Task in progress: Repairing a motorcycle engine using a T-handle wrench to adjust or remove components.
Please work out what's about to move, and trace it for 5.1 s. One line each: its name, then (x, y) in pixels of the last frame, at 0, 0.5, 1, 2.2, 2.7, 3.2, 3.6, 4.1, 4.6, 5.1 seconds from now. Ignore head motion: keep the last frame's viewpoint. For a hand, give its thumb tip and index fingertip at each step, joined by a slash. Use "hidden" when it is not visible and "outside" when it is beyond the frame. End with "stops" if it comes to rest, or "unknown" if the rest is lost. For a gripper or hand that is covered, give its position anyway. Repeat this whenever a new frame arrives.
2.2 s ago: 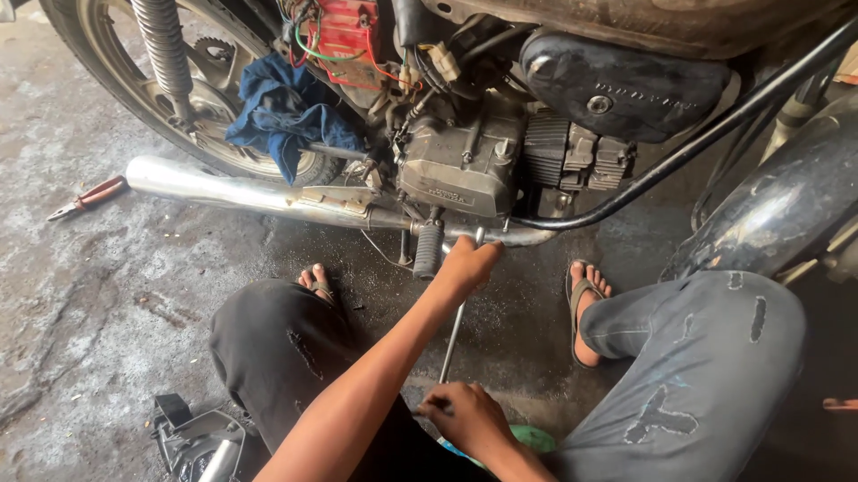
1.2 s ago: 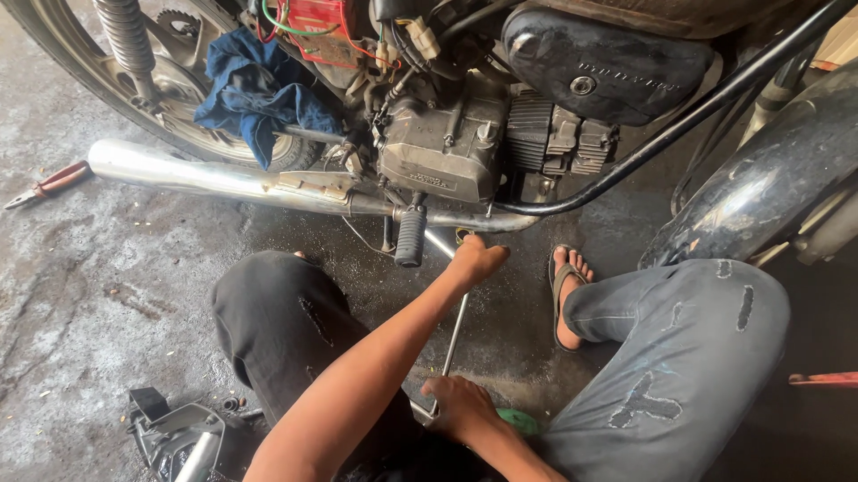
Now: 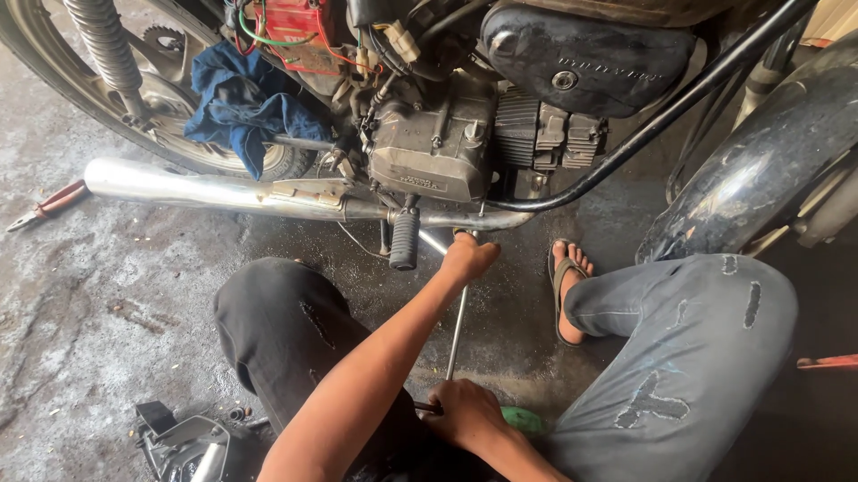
left hand: (495, 245)/(466, 247) (495, 242)/(460, 238) (494, 240)/(462, 236) (489, 241)/(471, 209) (481, 246)/(475, 213) (474, 246)/(469, 207) (471, 248)/(468, 201) (462, 240)/(471, 205) stops
right hand: (429, 418)/(445, 422) (424, 408)/(445, 416) (424, 404)/(445, 409) (429, 398)/(445, 400) (421, 395)/(438, 399) (424, 395)/(430, 396) (434, 392)/(435, 383) (429, 381)/(431, 372) (427, 379)/(425, 382) (429, 374)/(428, 382)

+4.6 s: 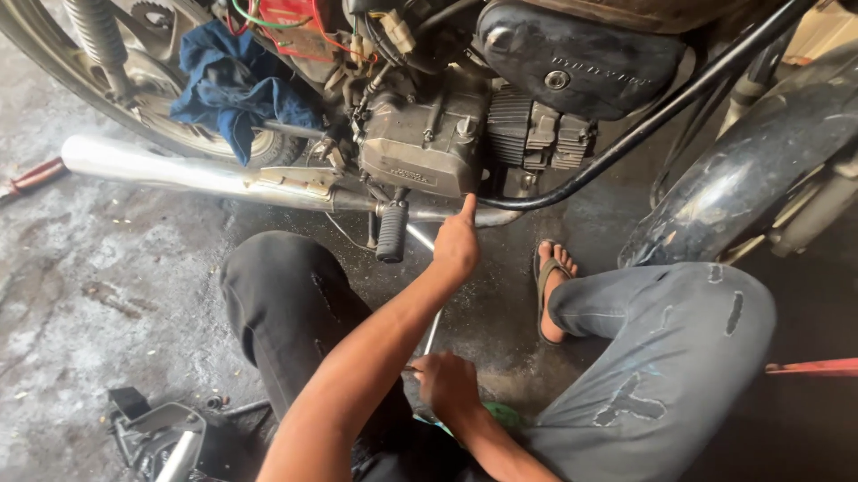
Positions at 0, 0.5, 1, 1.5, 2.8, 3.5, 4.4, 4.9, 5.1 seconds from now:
metal T-handle wrench: (437, 313) (440, 308) (446, 302) (446, 304) (486, 323) (487, 328) (481, 330) (480, 327) (485, 323)
left hand: (459, 230)/(470, 198) (464, 231)/(472, 195) (470, 244)/(458, 228) (490, 239)/(467, 273) (513, 317)/(503, 324) (511, 332)/(513, 342) (504, 332)/(506, 342) (500, 334)/(506, 348) (501, 337)/(513, 354)
right hand: (419, 369)/(417, 372) (421, 365)/(420, 372) (428, 372)/(426, 375) (420, 378)/(416, 363) (490, 191)/(502, 187) (480, 179)/(502, 178) (460, 158)/(474, 144) (464, 154)/(474, 150) (466, 153)/(476, 150)

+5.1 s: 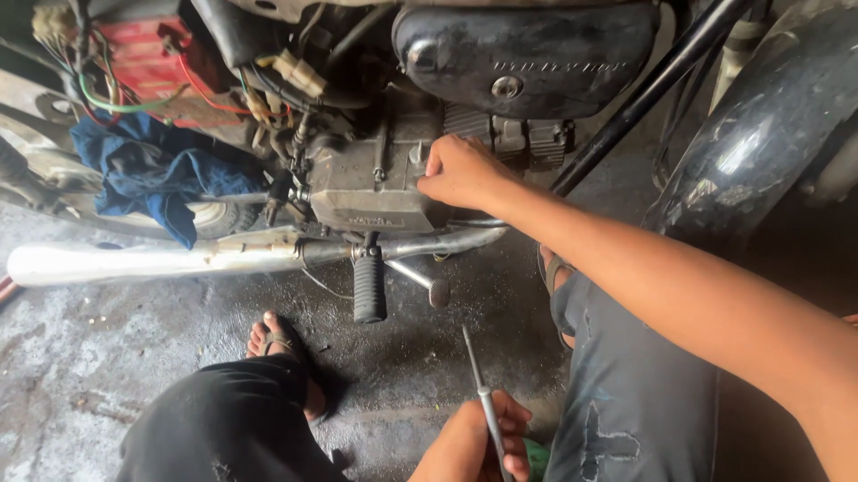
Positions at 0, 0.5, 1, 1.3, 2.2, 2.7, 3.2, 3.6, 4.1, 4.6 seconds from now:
left hand: (501, 400)/(517, 417) (502, 401)/(509, 416) (495, 379)/(495, 387) (498, 380)/(501, 388) (512, 394)/(513, 395) (512, 388)/(512, 397) (509, 387)/(514, 392) (511, 387)/(515, 394) (508, 386)/(510, 393) (508, 387)/(502, 393)
right hand: (427, 186)/(439, 178) (438, 180)/(440, 175) (435, 192)/(441, 181) (432, 178)/(437, 173) (432, 173)/(436, 172) (424, 193)/(393, 169) (409, 198)/(378, 181) (413, 203)/(376, 184) (459, 195)/(419, 169) (465, 206)/(450, 189)

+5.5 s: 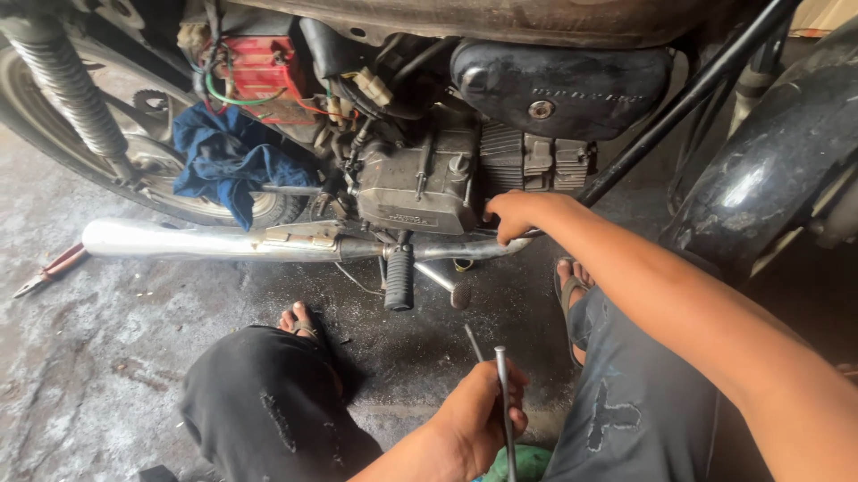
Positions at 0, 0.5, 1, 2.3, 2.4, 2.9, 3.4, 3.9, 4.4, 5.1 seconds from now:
metal T-handle wrench: (487, 372) (490, 374) (484, 375) (486, 372) (487, 369) (499, 359) (506, 330) (482, 358) (488, 350) (499, 355)
left hand: (513, 374)/(515, 379) (517, 374)/(524, 380) (520, 367)/(528, 376) (513, 370)/(521, 379) (514, 369)/(522, 377) (501, 357)/(508, 360) (548, 369)/(543, 368) (555, 375)/(561, 364) (516, 362)/(519, 367) (536, 375)/(522, 360)
right hand: (505, 247)/(488, 218) (508, 253)/(493, 237) (506, 259)/(490, 233) (514, 258)/(489, 235) (516, 259)/(495, 239) (552, 258)/(521, 246) (520, 256)/(495, 239) (502, 298)/(484, 267) (546, 295)/(533, 253) (723, 133)/(662, 139)

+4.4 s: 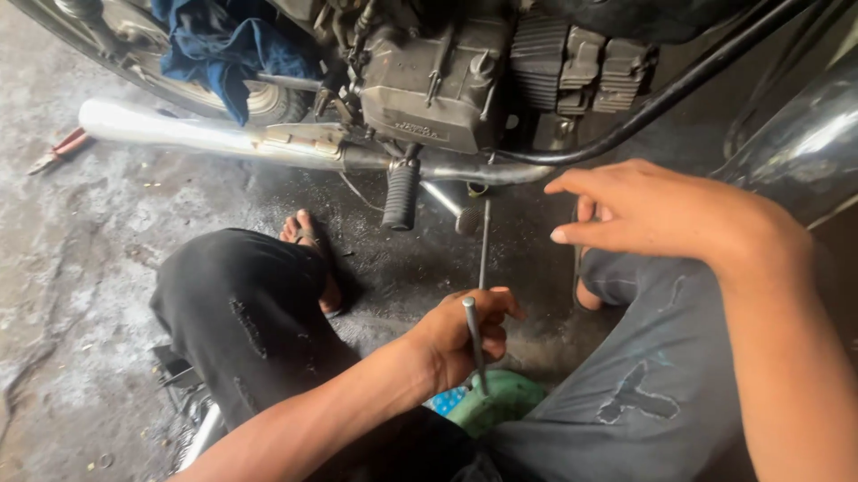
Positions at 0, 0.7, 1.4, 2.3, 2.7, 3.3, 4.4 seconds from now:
metal T-handle wrench: (481, 288) (492, 294) (495, 281) (476, 300) (479, 296) (488, 284) (493, 260)
left hand: (509, 303)/(511, 309) (529, 319)/(517, 301) (526, 297)/(521, 294) (491, 307)/(499, 325) unknown
right hand: (553, 236)/(548, 187) outside/(759, 39) outside outside unknown

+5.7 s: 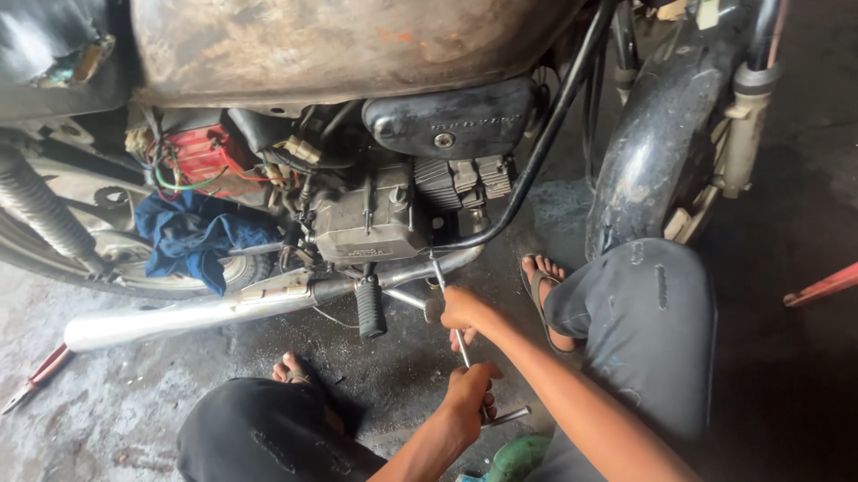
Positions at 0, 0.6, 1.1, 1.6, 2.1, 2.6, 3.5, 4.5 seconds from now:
metal T-handle wrench: (460, 341) (458, 344) (455, 342) (448, 327) (450, 328) (425, 318) (417, 313) (410, 321)
left hand: (498, 373)/(486, 373) (496, 373)/(484, 373) (492, 370)/(479, 370) (473, 328)/(466, 329) (477, 329)/(465, 334) (443, 315)/(434, 330) (433, 309)/(423, 325) (426, 300)/(418, 314)
right hand: (453, 319)/(454, 321) (453, 319)/(453, 318) (448, 319)/(447, 316) (434, 269)/(462, 244) (443, 276)/(439, 282) (515, 360)/(506, 349) (453, 418)/(448, 409) (446, 425)/(442, 407)

